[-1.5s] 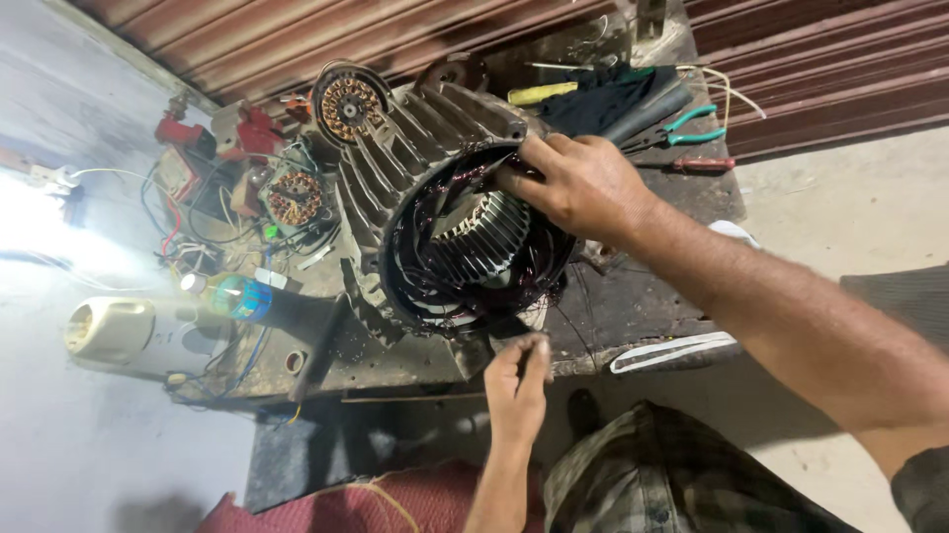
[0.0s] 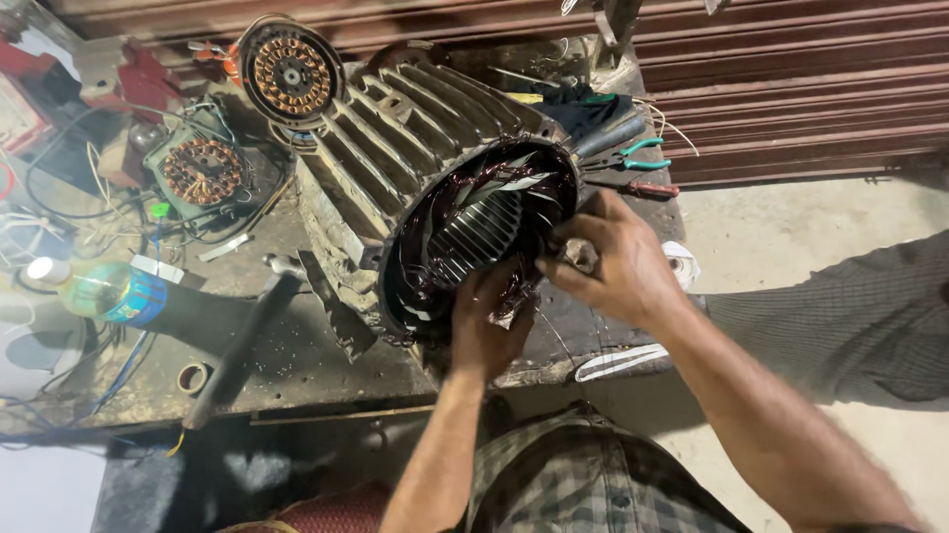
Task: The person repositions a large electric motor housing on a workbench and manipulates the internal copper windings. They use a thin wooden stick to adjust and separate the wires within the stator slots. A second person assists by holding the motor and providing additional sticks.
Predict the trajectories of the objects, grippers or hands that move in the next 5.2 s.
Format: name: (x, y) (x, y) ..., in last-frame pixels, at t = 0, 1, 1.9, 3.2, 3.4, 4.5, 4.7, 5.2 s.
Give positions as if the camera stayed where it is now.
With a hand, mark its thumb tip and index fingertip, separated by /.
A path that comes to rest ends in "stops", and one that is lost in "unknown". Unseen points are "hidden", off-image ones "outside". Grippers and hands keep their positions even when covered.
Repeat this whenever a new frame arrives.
bunch of loose copper wire leads: (534, 281) (551, 265) (577, 262) (569, 282) (589, 259) (533, 229) (548, 238) (552, 270)
left hand: (542, 308)/(521, 256) (532, 264)/(540, 269) (558, 263)/(579, 237) (554, 250)/(563, 260) (579, 234)/(590, 247) (527, 188)/(539, 200) (520, 193)/(537, 196) (571, 280)/(585, 269)
right hand: (543, 269)/(561, 238) (623, 233)/(630, 227) (799, 258)/(776, 243) (650, 346)/(643, 351) (675, 351)/(671, 358) (554, 253)/(545, 236) (606, 297)/(593, 287) (525, 224)/(544, 203)

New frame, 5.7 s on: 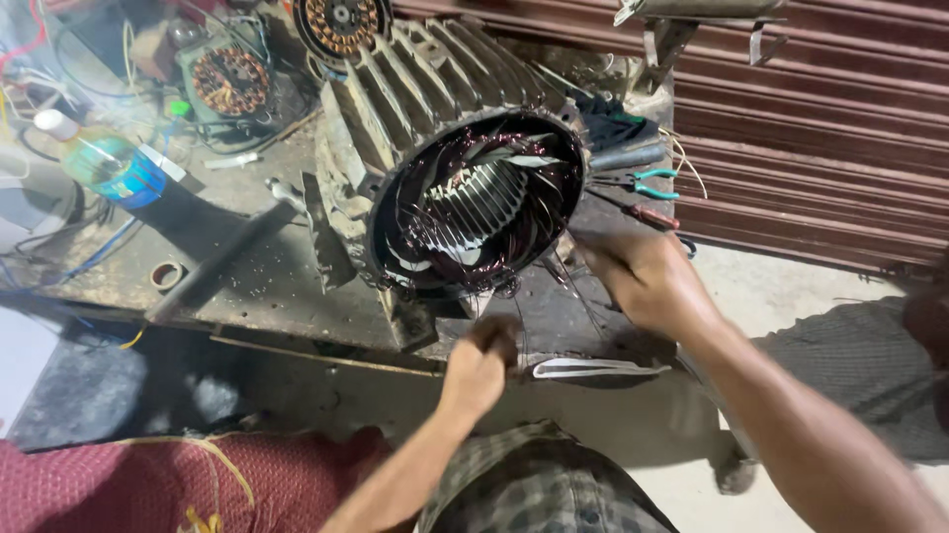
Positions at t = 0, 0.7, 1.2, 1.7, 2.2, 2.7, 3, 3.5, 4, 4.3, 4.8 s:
bunch of loose copper wire leads: (515, 303) (524, 216) (557, 214) (478, 225) (500, 237) (497, 245) (493, 264) (495, 262) (521, 247) (529, 254) (507, 253)
left hand: (511, 332)/(527, 330) (518, 166)/(526, 172) (534, 154)/(560, 151) (463, 210)/(477, 195) (488, 188)/(503, 191) (496, 206)/(508, 196) (497, 280)/(515, 282) (481, 252)/(496, 262) (497, 194)/(511, 184) (535, 272)/(552, 265) (481, 217)/(496, 217)
right hand: (591, 253)/(582, 239) (761, 312)/(763, 287) (587, 290)/(591, 257) (496, 237)/(479, 203) (495, 271)/(525, 254) (529, 266)/(540, 247) (478, 185)/(483, 168) (517, 261)/(512, 248) (585, 279)/(591, 259) (500, 171)/(510, 151) (567, 259)/(565, 246)

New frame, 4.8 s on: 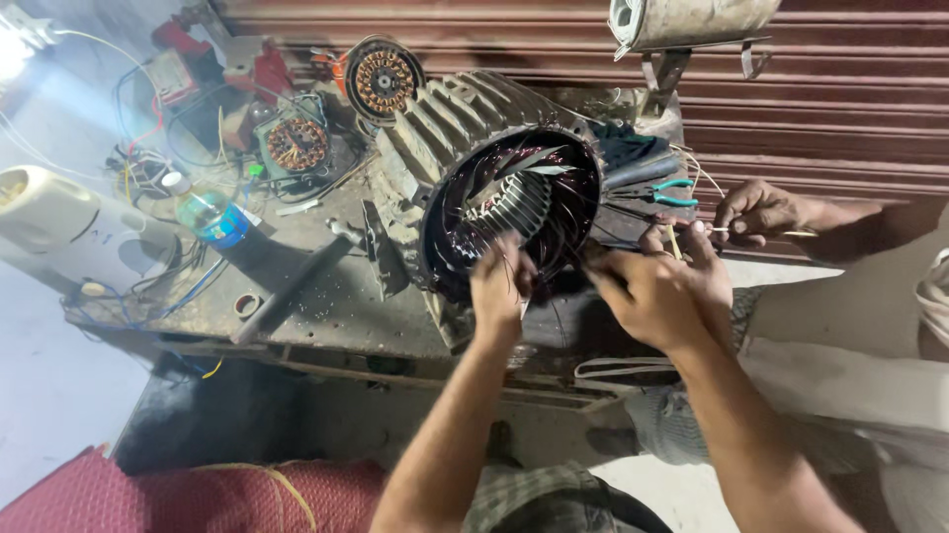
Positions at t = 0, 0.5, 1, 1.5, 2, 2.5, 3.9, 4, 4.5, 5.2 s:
bunch of loose copper wire leads: (537, 274) (534, 238) (514, 224) (519, 259) (513, 256) (516, 293) (528, 310) (504, 299) (448, 272) (458, 275)
left hand: (511, 244)/(524, 244) (504, 188)/(528, 195) (499, 193)/(515, 193) (495, 203)/(502, 205) (518, 260)/(531, 248) (524, 332)/(534, 339) (536, 352)/(551, 346) (502, 316)/(515, 309) (457, 266)/(443, 239) (458, 282)/(473, 279)
right hand: (592, 274)/(589, 263) (597, 262)/(608, 236) (511, 230)/(512, 212) (519, 352)/(534, 328) (489, 206)/(503, 188) (510, 219)/(508, 210) (514, 237)/(507, 225) (527, 266)/(523, 253) (512, 377)/(509, 347) (456, 271)/(478, 262)

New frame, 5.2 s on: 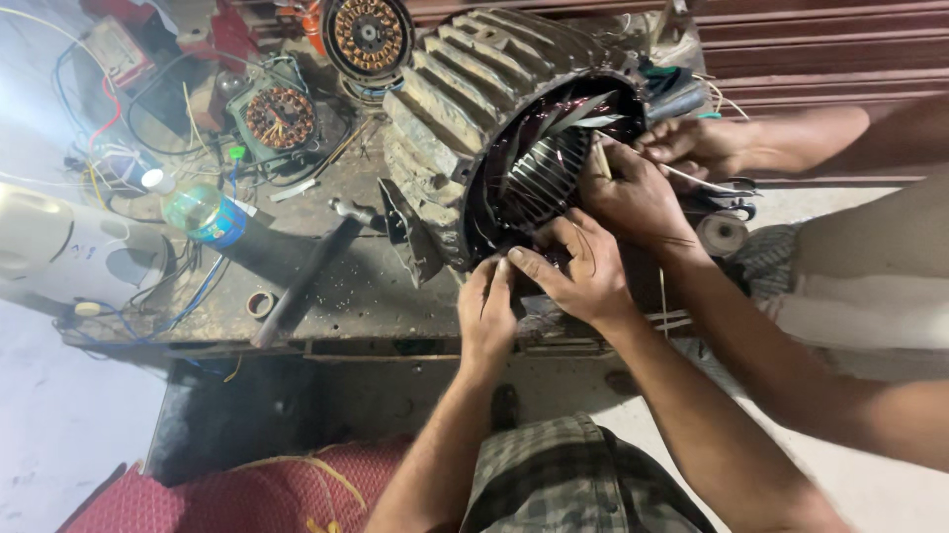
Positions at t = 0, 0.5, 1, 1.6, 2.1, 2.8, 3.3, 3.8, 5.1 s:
bunch of loose copper wire leads: (507, 258) (530, 255) (552, 277) (551, 265) (548, 270) (516, 278) (516, 271) (518, 274) (504, 266)
left hand: (504, 264)/(516, 257) (523, 215)/(532, 196) (564, 300)/(575, 281) (517, 217)/(535, 212) (556, 268)/(569, 262) (517, 305)/(514, 283) (502, 280)/(511, 262) (514, 301)/(511, 276) (507, 271)/(511, 253)
right hand: (512, 256)/(535, 243) (588, 398)/(608, 397) (516, 204)/(506, 182) (589, 293)/(579, 276) (653, 327)/(636, 313) (532, 233)/(523, 220) (598, 364)/(595, 360) (503, 235)/(509, 215) (536, 265)/(542, 232)

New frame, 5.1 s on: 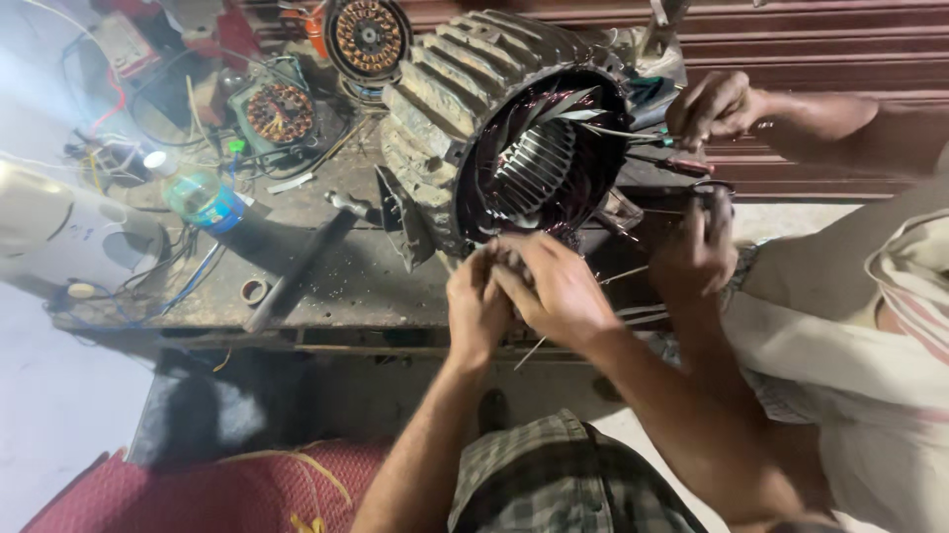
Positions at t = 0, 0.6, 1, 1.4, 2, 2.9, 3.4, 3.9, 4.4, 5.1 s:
bunch of loose copper wire leads: (497, 255) (526, 300) (504, 246) (509, 286) (516, 298) (508, 294) (505, 309) (510, 314) (495, 291) (505, 256)
left hand: (500, 260)/(504, 244) (520, 367)/(536, 355) (500, 230)/(513, 220) (513, 309)/(528, 298) (526, 341)/(539, 337) (518, 341)/(530, 333) (513, 346)/(524, 337) (515, 348)/(524, 334) (489, 331)/(514, 325) (510, 249)/(519, 248)
right hand: (527, 251)/(532, 221) (510, 223)/(497, 216) (559, 373)/(540, 359) (527, 274)/(524, 277) (601, 205)/(649, 154) (592, 191)/(638, 151) (612, 260)/(625, 243) (524, 311)/(504, 292) (505, 260)/(510, 260) (549, 357)/(546, 330)

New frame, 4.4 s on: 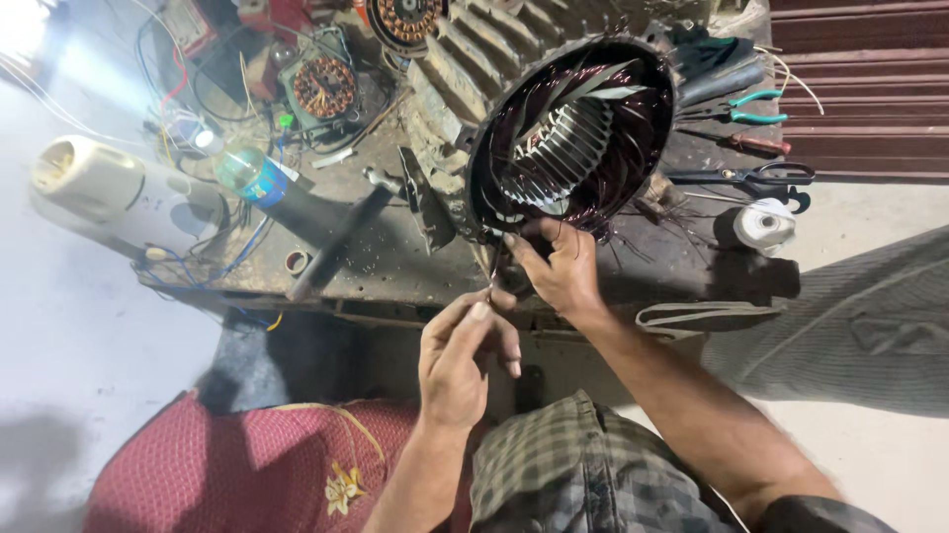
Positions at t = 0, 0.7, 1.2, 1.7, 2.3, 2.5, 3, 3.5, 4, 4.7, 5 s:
bunch of loose copper wire leads: (494, 274) (518, 236) (526, 255) (516, 253) (509, 246) (526, 278) (537, 301) (522, 255) (524, 266) (522, 273) (534, 280)
left hand: (474, 315)/(503, 311) (522, 229)/(534, 228) (540, 273)/(549, 268) (540, 328)/(545, 323) (522, 246)/(530, 235) (539, 295)/(548, 285) (522, 376)/(527, 380) (538, 247)/(546, 238) (508, 334)/(516, 322) (563, 357)/(568, 348) (565, 283)/(581, 267)
right hand: (512, 241)/(519, 242) (548, 345)/(551, 316) (535, 238)/(536, 209) (530, 215)/(519, 203) (610, 365)/(603, 354) (578, 297)/(576, 279) (522, 244)/(524, 239) (577, 331)/(579, 323) (555, 210)/(537, 184) (530, 250)/(541, 212) (550, 280)/(576, 259)

